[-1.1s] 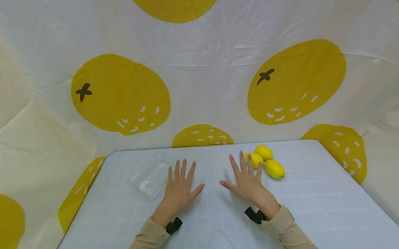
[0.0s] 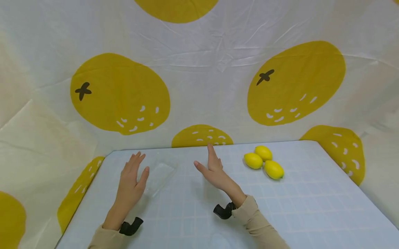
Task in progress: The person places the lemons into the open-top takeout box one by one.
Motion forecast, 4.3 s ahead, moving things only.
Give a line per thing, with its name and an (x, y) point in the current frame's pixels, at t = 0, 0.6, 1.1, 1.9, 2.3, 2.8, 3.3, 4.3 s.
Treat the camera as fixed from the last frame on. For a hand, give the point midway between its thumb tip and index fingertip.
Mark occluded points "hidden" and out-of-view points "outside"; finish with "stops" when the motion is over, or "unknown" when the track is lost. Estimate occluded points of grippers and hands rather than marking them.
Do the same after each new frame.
clear plastic takeout box: (156, 177) (156, 177) (156, 175) (158, 177) (161, 178) (168, 178) (181, 180) (206, 181)
left hand: (144, 163) (120, 170) (128, 175) (136, 176) (139, 176) (148, 177) (159, 181) (189, 179)
right hand: (202, 153) (184, 159) (180, 166) (179, 169) (182, 169) (189, 169) (200, 170) (222, 168)

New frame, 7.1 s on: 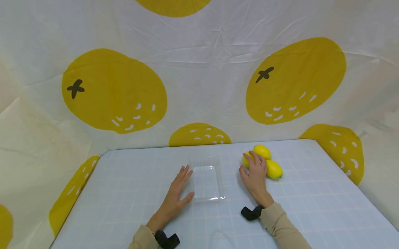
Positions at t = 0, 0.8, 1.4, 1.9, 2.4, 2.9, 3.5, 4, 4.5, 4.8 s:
yellow lemon: (251, 160) (244, 162) (239, 165) (240, 164) (236, 154) (219, 150) (203, 165) (200, 169) stops
right hand: (243, 161) (240, 161) (235, 164) (237, 163) (233, 153) (215, 148) (197, 164) (196, 168) stops

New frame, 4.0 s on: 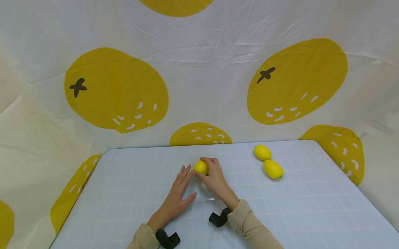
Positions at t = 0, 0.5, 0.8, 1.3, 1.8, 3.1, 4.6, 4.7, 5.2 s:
yellow lemon: (273, 169) (273, 169) (273, 169) (273, 169) (273, 169) (273, 169) (270, 172) (269, 172) (266, 174)
right hand: (197, 167) (198, 168) (199, 168) (200, 168) (202, 168) (242, 147) (266, 166) (265, 166) (263, 172)

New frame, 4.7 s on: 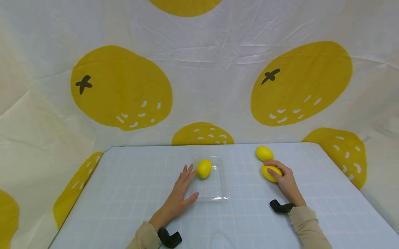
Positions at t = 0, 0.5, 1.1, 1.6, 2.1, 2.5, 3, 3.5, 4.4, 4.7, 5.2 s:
yellow lemon: (271, 174) (268, 175) (267, 175) (266, 175) (265, 175) (259, 168) (243, 160) (223, 165) (216, 171) (216, 172) (215, 177)
right hand: (267, 167) (265, 173) (266, 175) (263, 176) (263, 175) (257, 168) (239, 161) (219, 166) (213, 172) (212, 174) (211, 178)

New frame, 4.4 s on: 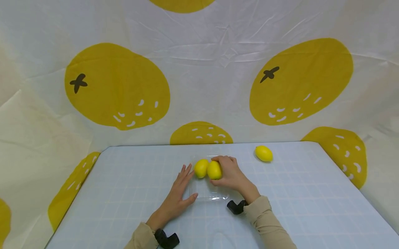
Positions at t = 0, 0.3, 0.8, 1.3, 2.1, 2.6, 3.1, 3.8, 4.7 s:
yellow lemon: (214, 171) (214, 172) (213, 177) stops
right hand: (211, 172) (210, 174) (209, 178) (207, 179) (209, 178) (209, 177) (223, 161) (259, 146) (261, 152)

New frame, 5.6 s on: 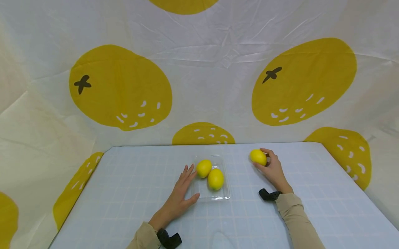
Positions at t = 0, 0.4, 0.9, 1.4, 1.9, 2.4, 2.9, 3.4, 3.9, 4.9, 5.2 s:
yellow lemon: (258, 158) (257, 161) (257, 162) (254, 163) (254, 164) (251, 161) (234, 163) (208, 177) (204, 184) stops
right hand: (259, 157) (256, 159) (253, 162) (250, 162) (248, 164) (244, 161) (227, 163) (199, 181) (194, 188) (201, 191) (202, 192)

